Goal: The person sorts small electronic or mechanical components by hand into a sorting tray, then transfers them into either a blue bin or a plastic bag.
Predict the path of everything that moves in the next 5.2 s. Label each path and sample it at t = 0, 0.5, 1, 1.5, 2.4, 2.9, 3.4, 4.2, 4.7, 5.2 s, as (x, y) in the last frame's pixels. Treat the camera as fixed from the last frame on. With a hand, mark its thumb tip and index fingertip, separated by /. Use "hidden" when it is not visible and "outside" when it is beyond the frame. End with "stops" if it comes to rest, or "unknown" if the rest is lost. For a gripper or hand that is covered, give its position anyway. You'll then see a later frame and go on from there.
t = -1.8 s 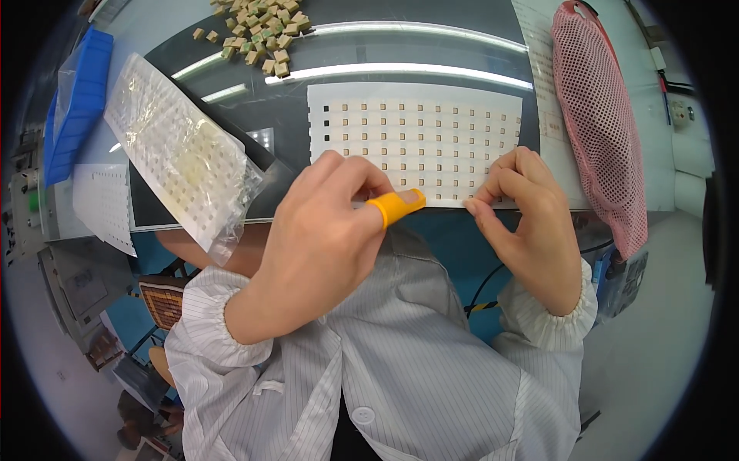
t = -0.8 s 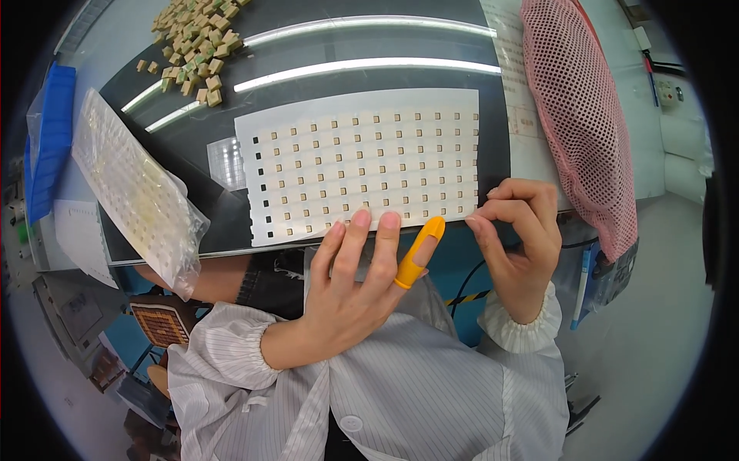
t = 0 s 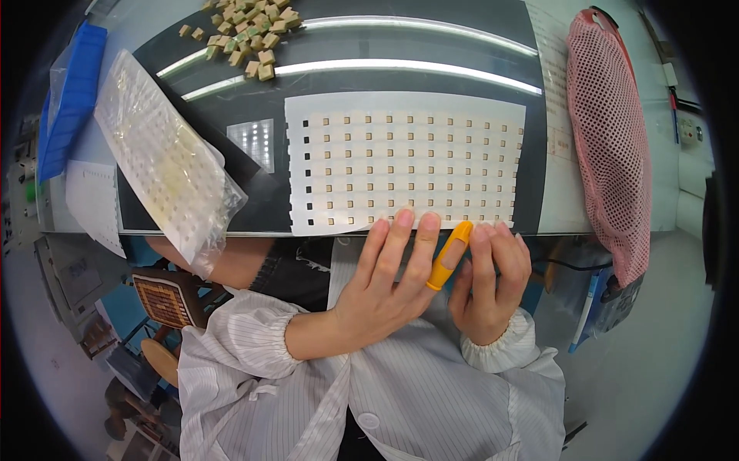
white perforated sheet filled with components: (408, 161) (415, 161) (421, 162) (412, 158) (410, 157) (408, 157) (410, 149) stops
left hand: (424, 259)/(450, 235) (386, 280)/(395, 249) (388, 278)/(400, 247) (390, 274)/(405, 240) (373, 260)/(421, 229) (378, 255)/(441, 229) (396, 272)/(398, 235) (366, 269)/(365, 231) (354, 263)/(366, 229) (340, 266)/(354, 228)
right hand: (471, 259)/(468, 233) (481, 257)/(472, 225) (486, 259)/(477, 226) (474, 256)/(446, 228) (516, 233)/(498, 222) (539, 241)/(529, 221) (475, 242)/(460, 234) (453, 248)/(429, 222) (444, 236)/(404, 226) (494, 234)/(467, 218)

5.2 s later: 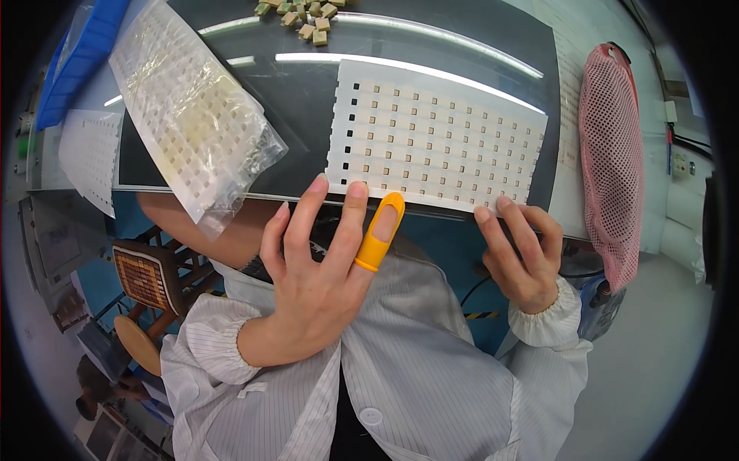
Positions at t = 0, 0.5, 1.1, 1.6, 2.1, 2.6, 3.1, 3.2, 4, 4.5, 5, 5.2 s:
white perforated sheet filled with components: (440, 137) (442, 139) (448, 141) (447, 143) (441, 145) (437, 154) (433, 156) (433, 155) (439, 154) (438, 152) (447, 149) (452, 146)
left hand: (356, 247)/(380, 207) (354, 242)/(363, 204) (354, 238)/(354, 200) (393, 138)/(403, 90) (414, 138)/(425, 70) (407, 144)/(405, 87) (419, 162)/(410, 113) (439, 171)/(417, 121) (426, 158)/(429, 105) (426, 156)/(415, 99) (431, 148)/(423, 100) (435, 144)/(432, 90)
right hand: (503, 231)/(485, 211) (525, 241)/(517, 222) (527, 217)/(540, 198) (501, 125)/(493, 95) (492, 131)/(491, 93) (493, 133)/(487, 110) (499, 161)/(490, 118) (494, 167)/(491, 120) (474, 157)/(490, 120) (494, 160)/(503, 131) (504, 153)/(505, 123) (509, 155)/(510, 125)

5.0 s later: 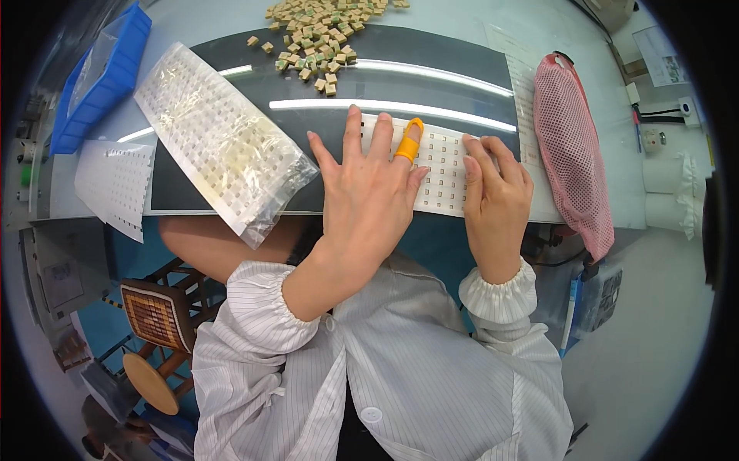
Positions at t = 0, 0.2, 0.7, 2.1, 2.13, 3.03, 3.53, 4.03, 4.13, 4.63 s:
white perforated sheet filled with components: (430, 167) (433, 164) (425, 165) (412, 230) (407, 232) (378, 217) (372, 223) (355, 223) (346, 221) (308, 195)
clear sleeve of filled component sheets: (221, 141) (221, 141) (221, 141) (211, 127) (211, 126) (209, 126) (209, 129) (208, 129) (208, 130) (223, 148)
left hand: (417, 168)/(407, 132) (420, 165)/(413, 123) (413, 161)/(420, 122) (276, 216)/(266, 168) (275, 218)/(266, 173) (255, 207)/(259, 161) (247, 226)/(266, 171) (250, 210)/(268, 170) (252, 212)/(268, 169) (293, 242)/(299, 206)
right hand: (474, 163)/(472, 140) (478, 164)/(476, 141) (448, 161)/(450, 131) (473, 239)/(452, 250) (470, 241)/(448, 253) (447, 246)/(424, 247) (444, 249)/(419, 241) (421, 261)/(395, 248) (412, 263)/(386, 249) (365, 230)/(337, 235)

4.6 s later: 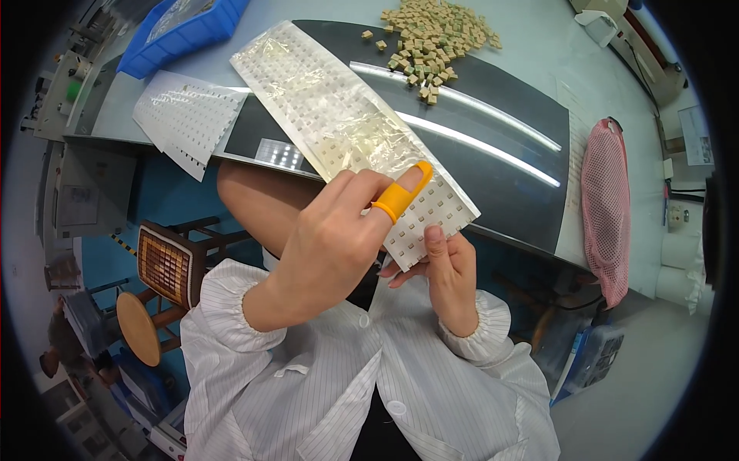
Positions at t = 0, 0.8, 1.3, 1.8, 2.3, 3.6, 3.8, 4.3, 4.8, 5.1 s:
white perforated sheet filled with components: (393, 182) (378, 174) (373, 173) hidden hidden hidden hidden hidden hidden hidden
clear sleeve of filled component sheets: (329, 115) (308, 112) (305, 130) (309, 136) (309, 135) outside outside (549, 32) (539, 98) (535, 24)
stack of empty white perforated sheets: (188, 119) (188, 119) (188, 119) (188, 119) (188, 119) (188, 119) (188, 119) (188, 119) (197, 117) (206, 123)
left hand: (377, 216)/(400, 183) (379, 217)/(372, 206) (378, 228)/(370, 221) (395, 242)/(408, 202) (396, 253)/(421, 211) (133, 11)/outside unknown
right hand: (438, 224)/(404, 226) (434, 215)/(424, 227) (428, 212)/(418, 221) (417, 206)/(401, 219) (412, 220)/(392, 240) (465, 19)/outside (294, 1)/outside (576, 52)/(566, 38) (570, 102)/(583, 89) (446, 72)/(444, 44)

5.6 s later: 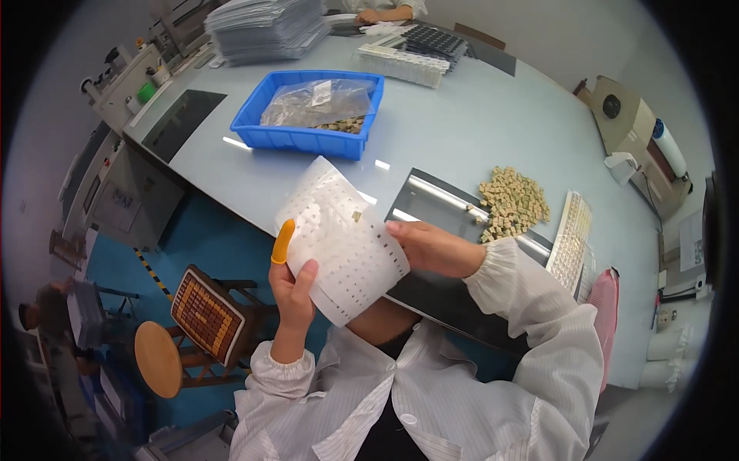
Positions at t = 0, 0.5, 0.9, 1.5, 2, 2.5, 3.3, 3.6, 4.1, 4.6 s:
stack of empty white perforated sheets: (341, 240) (468, 113) (465, 121) stops
clear zip bag with white label: (315, 103) (315, 103) (315, 103) (325, 47) (436, 148) (464, 206) (419, 222) (428, 224) (417, 230) (408, 230)
pink mesh pouch: (603, 323) (603, 323) (603, 323) (603, 323) (603, 323) (603, 323) (597, 326) (617, 315) (628, 328) (628, 328)
left hand: (310, 261)/(294, 226) (372, 147)/(352, 102) (306, 102)/(279, 89) (280, 33)/(277, 26) (376, 56)/(393, 43) (480, 145)/(485, 145) (403, 134)/(405, 141) (408, 144)/(407, 149) (410, 170)/(408, 171) (398, 163)/(401, 164)
right hand: (389, 225)/(374, 235) (483, 104)/(479, 101) (444, 95)/(453, 84) (438, 82)/(439, 71) (477, 52)/(433, 47) (515, 179)/(508, 169) (588, 308)/(618, 291) (614, 305)/(637, 289) (572, 314)/(580, 292) (549, 401)/(545, 400)

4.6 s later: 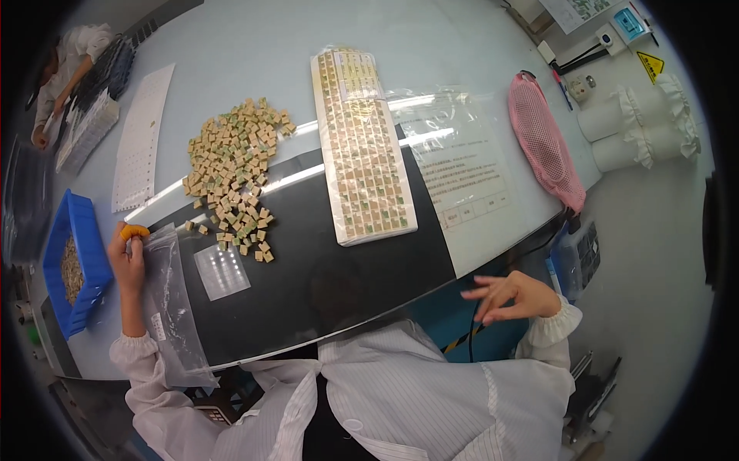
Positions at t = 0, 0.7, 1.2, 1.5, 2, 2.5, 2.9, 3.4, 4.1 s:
stack of empty white perforated sheets: (142, 138) (142, 138) (129, 144) (118, 158) (118, 167) stops
clear zip bag with white label: (173, 305) (161, 316) (161, 316) (161, 316) (152, 316) (120, 344) (100, 367) (96, 376) (105, 361)
left hand: (135, 238)/(138, 235) (127, 206)/(118, 179) (141, 182)/(140, 169) (122, 196)/(115, 175) (198, 312)/(157, 281) (156, 335)/(131, 312) (105, 341)/(98, 332) (96, 355)/(95, 353) (145, 341)/(86, 311)
right hand: (486, 318)/(482, 315) (483, 305)/(463, 297) (344, 252)/(316, 243) (253, 237)/(209, 215) (220, 260)/(185, 229) (138, 285)/(135, 273) (132, 363)/(111, 342) (126, 338)/(119, 336) (150, 342)/(143, 333)

